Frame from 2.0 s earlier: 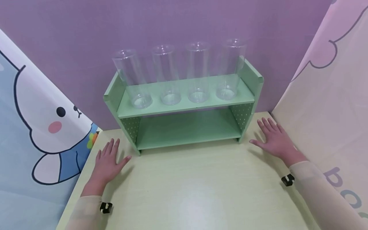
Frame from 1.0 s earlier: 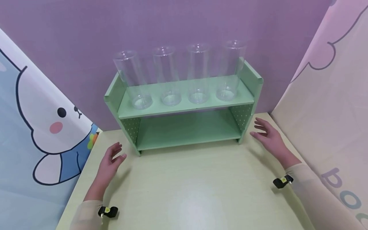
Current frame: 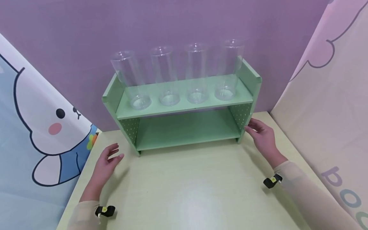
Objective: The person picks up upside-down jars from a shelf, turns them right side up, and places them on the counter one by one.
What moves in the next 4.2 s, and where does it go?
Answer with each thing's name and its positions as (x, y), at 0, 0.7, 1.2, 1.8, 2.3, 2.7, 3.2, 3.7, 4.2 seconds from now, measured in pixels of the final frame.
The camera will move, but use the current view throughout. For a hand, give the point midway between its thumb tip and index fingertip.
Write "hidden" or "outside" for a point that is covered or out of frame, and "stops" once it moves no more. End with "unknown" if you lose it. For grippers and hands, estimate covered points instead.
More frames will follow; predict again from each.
left hand: (118, 149) (112, 144) (111, 132) (133, 106) (131, 92) (130, 86) (130, 85) (131, 84) (134, 93)

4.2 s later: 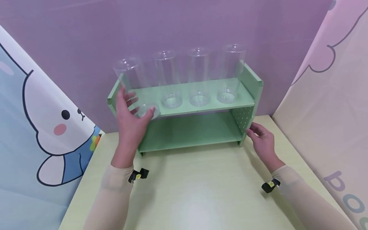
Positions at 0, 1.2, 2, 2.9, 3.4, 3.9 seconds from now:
clear plastic jar: (139, 89) (165, 126) (184, 142) (191, 148) (194, 153) (196, 154)
left hand: (138, 95) (164, 135) (181, 149) (186, 155) (190, 157) (192, 159)
right hand: (247, 126) (247, 126) (246, 126) (224, 133) (198, 139) (194, 143)

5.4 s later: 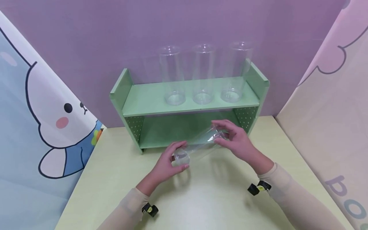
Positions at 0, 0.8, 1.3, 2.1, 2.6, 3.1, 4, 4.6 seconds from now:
clear plastic jar: (200, 145) (195, 143) (194, 142) (191, 146) (189, 149) (188, 151) (171, 153) (154, 150)
left hand: (186, 154) (178, 147) (172, 142) (175, 139) (179, 139) (183, 140) (171, 141) (152, 138)
right hand: (213, 132) (214, 138) (211, 145) (205, 154) (199, 158) (195, 163) (200, 160) (203, 158)

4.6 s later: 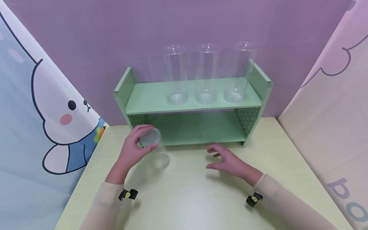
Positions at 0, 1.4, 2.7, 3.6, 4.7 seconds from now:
left hand: (154, 136) (149, 139) (144, 136) (143, 134) (150, 113)
right hand: (205, 158) (207, 160) (224, 147) (259, 122) (255, 119)

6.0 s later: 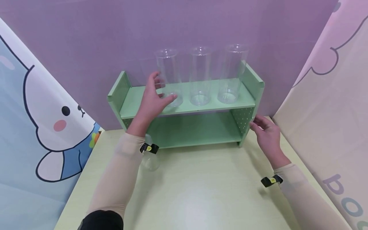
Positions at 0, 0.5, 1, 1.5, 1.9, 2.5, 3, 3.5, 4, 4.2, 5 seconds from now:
clear plastic jar: (170, 78) (170, 79) (168, 87) (173, 107) (180, 121) (187, 140) (186, 142) (188, 144) (192, 148) (193, 151) (196, 153)
left hand: (167, 82) (168, 83) (166, 93) (172, 113) (177, 128) (185, 147) (183, 149) (184, 150) (188, 153) (190, 154) (193, 158)
right hand: (250, 119) (250, 119) (250, 120) (250, 120) (250, 120) (250, 120) (250, 119) (241, 127) (207, 133) (201, 136) (196, 142)

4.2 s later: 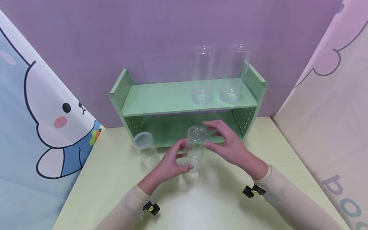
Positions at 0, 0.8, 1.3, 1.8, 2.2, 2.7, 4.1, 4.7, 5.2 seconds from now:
clear plastic jar: (194, 149) (198, 152) (201, 148) (202, 146) (200, 146) (198, 146) (195, 148) (193, 150) (193, 152)
left hand: (191, 153) (194, 157) (192, 156) (190, 155) (187, 153) (182, 149) (180, 143) (184, 142) (189, 141)
right hand: (202, 135) (198, 141) (208, 134) (214, 131) (215, 133) (216, 141) (210, 154) (205, 160) (202, 163)

